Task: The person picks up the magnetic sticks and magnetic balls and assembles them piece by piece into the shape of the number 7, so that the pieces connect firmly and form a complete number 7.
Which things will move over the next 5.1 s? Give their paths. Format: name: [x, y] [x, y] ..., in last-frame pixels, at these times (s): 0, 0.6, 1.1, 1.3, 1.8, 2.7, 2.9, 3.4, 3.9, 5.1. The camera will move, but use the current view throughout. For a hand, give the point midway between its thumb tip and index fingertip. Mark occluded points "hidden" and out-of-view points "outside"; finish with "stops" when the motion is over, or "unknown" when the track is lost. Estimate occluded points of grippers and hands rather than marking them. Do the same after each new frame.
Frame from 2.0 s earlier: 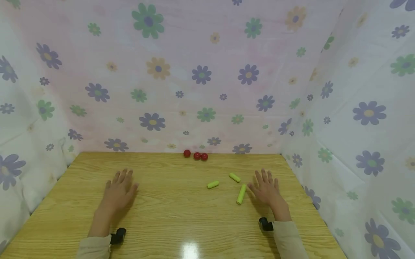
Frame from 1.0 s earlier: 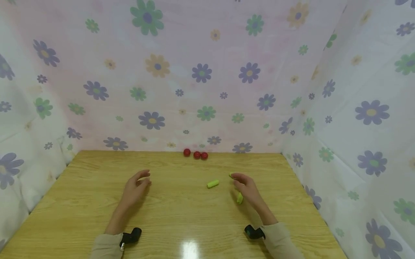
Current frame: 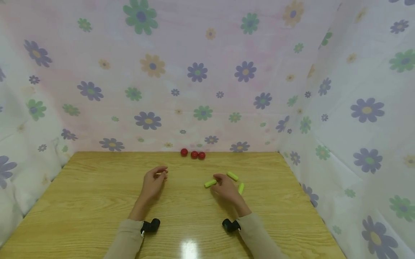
short yellow-green magnetic stick: [210, 183] [205, 181] [205, 180] [205, 180] [205, 179] [205, 180] [205, 180] [204, 180] [201, 177] [196, 174]
red magnetic ball: [184, 153] [184, 153] [184, 153] [184, 153] [184, 153] [184, 152] [184, 153] [181, 157] [179, 162] [183, 172]
left hand: [169, 171] [173, 165] [175, 161] [176, 160] [181, 155] [191, 151] [191, 154] [188, 157] [184, 161] [188, 170]
right hand: [216, 182] [209, 184] [209, 183] [209, 183] [209, 183] [208, 183] [209, 183] [207, 182] [204, 180] [200, 175]

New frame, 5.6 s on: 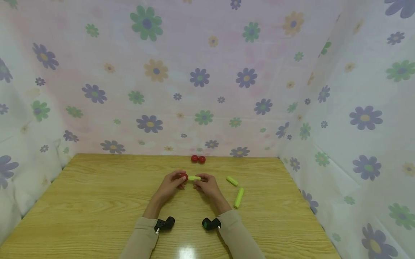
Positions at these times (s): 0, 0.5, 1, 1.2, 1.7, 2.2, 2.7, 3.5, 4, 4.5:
right hand: [199, 179] [199, 178] [201, 178] [201, 177] [202, 178] [204, 179] [204, 182] [208, 176] [210, 168] [212, 162]

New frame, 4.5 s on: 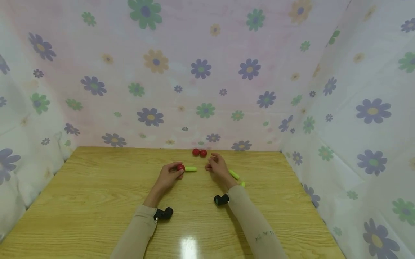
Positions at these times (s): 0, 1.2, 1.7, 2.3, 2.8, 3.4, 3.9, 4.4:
red magnetic ball: [203, 153] [204, 152] [206, 152] [206, 154] [205, 158] [205, 161] [205, 164] [204, 165]
right hand: [214, 156] [206, 151] [206, 152] [207, 155] [207, 158] [209, 161] [209, 163] [208, 165]

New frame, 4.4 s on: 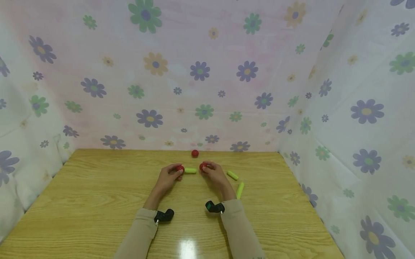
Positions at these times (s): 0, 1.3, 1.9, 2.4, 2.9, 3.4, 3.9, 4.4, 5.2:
right hand: [207, 166] [206, 169] [206, 169] [207, 169] [207, 170] [207, 170] [218, 173] [238, 182] [248, 191]

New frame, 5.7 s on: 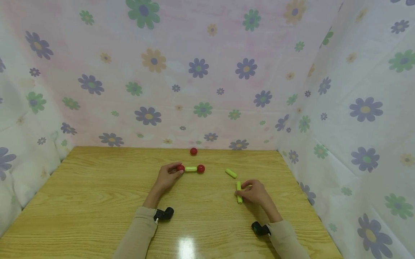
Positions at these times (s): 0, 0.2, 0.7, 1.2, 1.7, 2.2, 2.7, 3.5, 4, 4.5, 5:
long yellow-green magnetic stick: [239, 192] [237, 193] [229, 195] [217, 195] [206, 193] [200, 189] [198, 184] stops
right hand: [242, 192] [240, 192] [232, 193] [221, 192] [211, 189] [204, 186] [202, 182] stops

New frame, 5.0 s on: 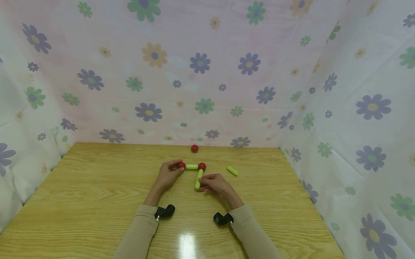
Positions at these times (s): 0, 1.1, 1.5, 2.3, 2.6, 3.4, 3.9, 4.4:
right hand: [202, 180] [203, 184] [208, 184] [226, 171] [235, 166] [236, 175] stops

